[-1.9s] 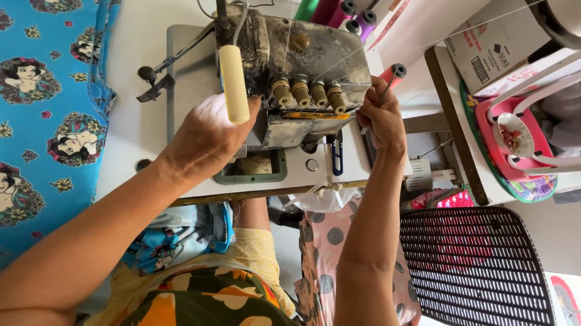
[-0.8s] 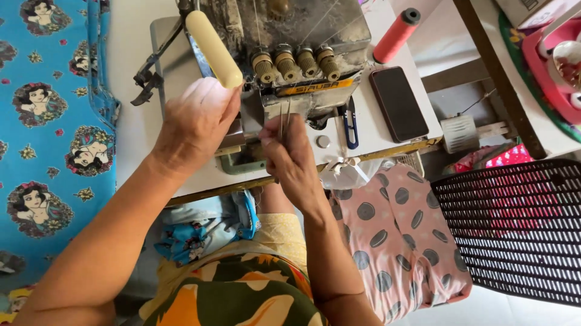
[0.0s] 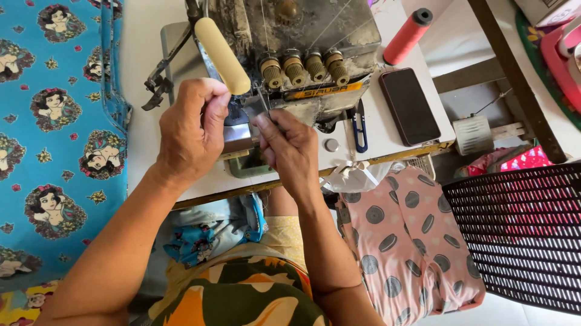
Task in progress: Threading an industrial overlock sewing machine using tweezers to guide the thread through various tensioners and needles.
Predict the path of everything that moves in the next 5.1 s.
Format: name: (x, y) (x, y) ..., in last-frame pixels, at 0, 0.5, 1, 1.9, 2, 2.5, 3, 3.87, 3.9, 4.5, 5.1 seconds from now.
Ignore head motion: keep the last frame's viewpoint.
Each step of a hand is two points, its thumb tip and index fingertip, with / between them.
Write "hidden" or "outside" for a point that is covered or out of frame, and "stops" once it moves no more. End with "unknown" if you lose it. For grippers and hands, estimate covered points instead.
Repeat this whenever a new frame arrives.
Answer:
metal tweezers: (264, 104) (259, 100) (244, 119) outside outside outside (310, 137) (228, 197) (232, 202) (370, 114) (354, 123)
white sewing thread: (265, 32) (266, 27) (267, 21) (251, 13) (249, 9) (246, 26) (253, 32) stops
left hand: (222, 97)/(222, 92) (221, 92)/(223, 86) (196, 103)/(198, 98) (186, 182)/(190, 177) (184, 182)/(185, 177) (154, 175)/(157, 153) (164, 192)/(169, 194) (156, 155)/(166, 135) (162, 156)/(174, 134) (200, 149)/(204, 152) (194, 160)/(196, 159)
right hand: (260, 117)/(253, 132) (257, 113)/(248, 124) (241, 135)/(239, 143) (197, 12)/outside outside/(200, 19) outside (275, 92)/(272, 61) (233, 190)/(212, 191) (236, 194)/(214, 195) (358, 129)/(369, 130) (330, 128)/(344, 138)

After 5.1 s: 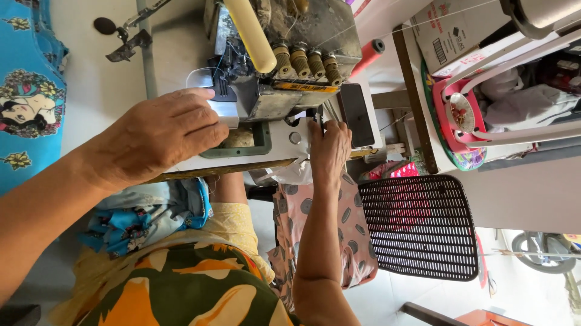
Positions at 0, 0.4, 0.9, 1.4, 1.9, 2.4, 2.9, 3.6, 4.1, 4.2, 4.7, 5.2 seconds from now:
blue thread snips: (320, 120) (339, 141) (267, 171) (263, 221) (290, 201) (271, 205) (263, 186) (320, 125) stops
left hand: (214, 127)/(223, 127) (217, 147)/(219, 144) (237, 153)/(237, 153) (232, 158)/(188, 178) (219, 141)/(210, 153) (241, 148)/(230, 155) (236, 144)/(231, 152) (185, 86)/(192, 90) (167, 74)/(173, 91) (165, 70)/(171, 87) (167, 74)/(175, 91) (164, 76)/(175, 86)
right hand: (312, 121)/(320, 131) (336, 139)/(340, 142) (237, 184)/(246, 173) (231, 230)/(241, 229) (272, 206)/(275, 199) (246, 209)/(252, 212) (248, 190)/(254, 189) (319, 133)/(325, 115) (340, 74)/(339, 70) (343, 75)/(342, 70) (346, 70)/(345, 40) (346, 63)/(334, 57)

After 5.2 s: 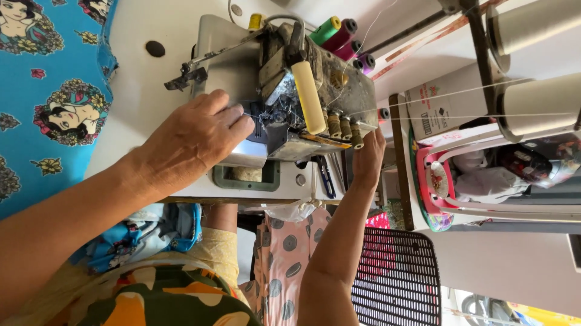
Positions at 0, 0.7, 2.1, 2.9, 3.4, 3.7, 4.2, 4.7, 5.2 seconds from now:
metal tweezers: (338, 174) (338, 174) (338, 174) (389, 171) (282, 184) (275, 187) (274, 189) (284, 157) (279, 130)
left hand: (225, 119)/(235, 132) (224, 113)/(227, 135) (256, 148)/(262, 158) (260, 156)/(264, 152) (259, 168)/(267, 164) (256, 169)/(262, 161) (254, 173)/(260, 174) (219, 158)/(215, 148) (196, 140)/(196, 124)
right hand: (365, 129)/(355, 121) (350, 135)/(355, 127) (348, 170)/(346, 172) (379, 187)/(372, 188) (249, 185)/(273, 165) (252, 178)/(265, 167) (248, 178)/(253, 178) (263, 167)/(270, 164) (261, 138)/(258, 135)

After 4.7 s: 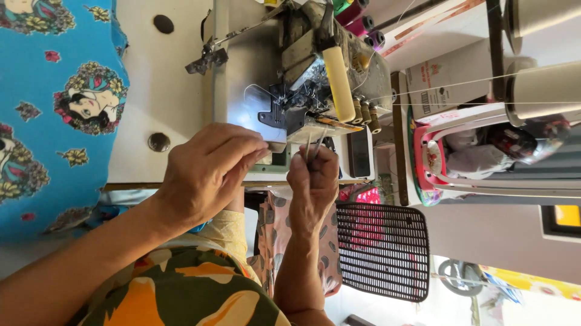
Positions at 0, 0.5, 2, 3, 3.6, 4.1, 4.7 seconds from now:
metal tweezers: (313, 148) (300, 108) (308, 82) (355, 132) hidden hidden hidden
white sewing thread: (367, 71) (372, 67) (376, 52) (368, 73) stops
left hand: (266, 155)/(261, 145) (235, 134)/(236, 119) (218, 116)/(230, 106) (248, 133)/(258, 126) (250, 128)/(258, 119) (239, 122)/(254, 118) (252, 135)/(261, 129)
right hand: (298, 159)/(304, 156) (292, 129)/(288, 125) (302, 112)/(296, 101) (340, 139)/(342, 136) (393, 96)/(392, 95) (350, 110)/(351, 105) (382, 105)/(389, 91)

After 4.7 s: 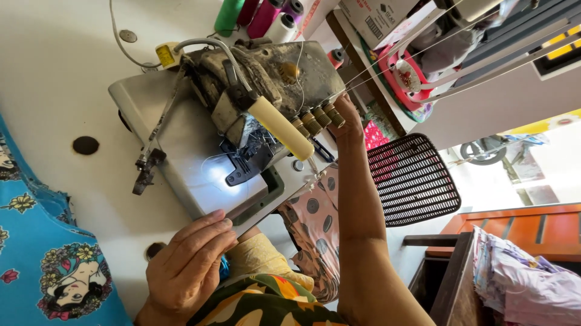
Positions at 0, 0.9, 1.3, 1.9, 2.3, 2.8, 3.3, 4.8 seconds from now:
metal tweezers: hidden hidden hidden (305, 189) (305, 192) (297, 180) (272, 193) (263, 190)
left hand: (230, 244)/(234, 232) (260, 241)/(260, 236) (242, 244)/(254, 247) (253, 259)/(270, 267) (263, 257)/(279, 267) (239, 269)/(261, 274) (219, 279)/(243, 273) (208, 275)/(231, 269)
right hand: (332, 89)/(330, 73) (350, 105)/(348, 99) (341, 191)/(345, 182) (312, 202)/(310, 192) (302, 197)/(304, 192) (277, 166)/(285, 159) (272, 184)/(270, 179) (258, 165)/(261, 165)

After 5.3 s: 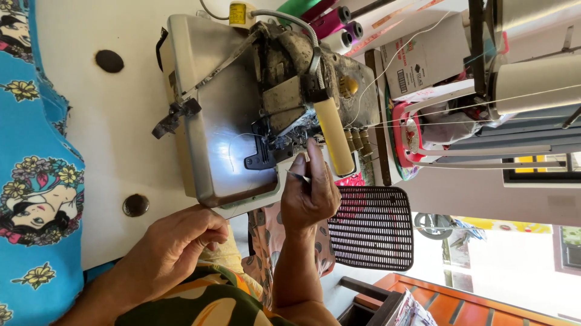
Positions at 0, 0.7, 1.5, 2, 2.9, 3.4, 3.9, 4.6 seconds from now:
metal tweezers: (301, 179) (297, 169) (300, 217) (320, 236) hidden hidden hidden hidden
left hand: (209, 238)/(224, 237) (201, 236)/(223, 235) (220, 258)/(252, 265) (287, 258)/(302, 253) (319, 265)/(336, 260) (312, 254)/(335, 251) (307, 252)/(328, 248) (307, 263)/(322, 260)
right hand: (303, 156)/(312, 147) (303, 150)/(306, 142) (273, 200)/(276, 192) (302, 230)/(300, 226) (361, 133)/(359, 130) (360, 138)/(364, 137) (363, 138)/(366, 137) (354, 143)/(365, 125)

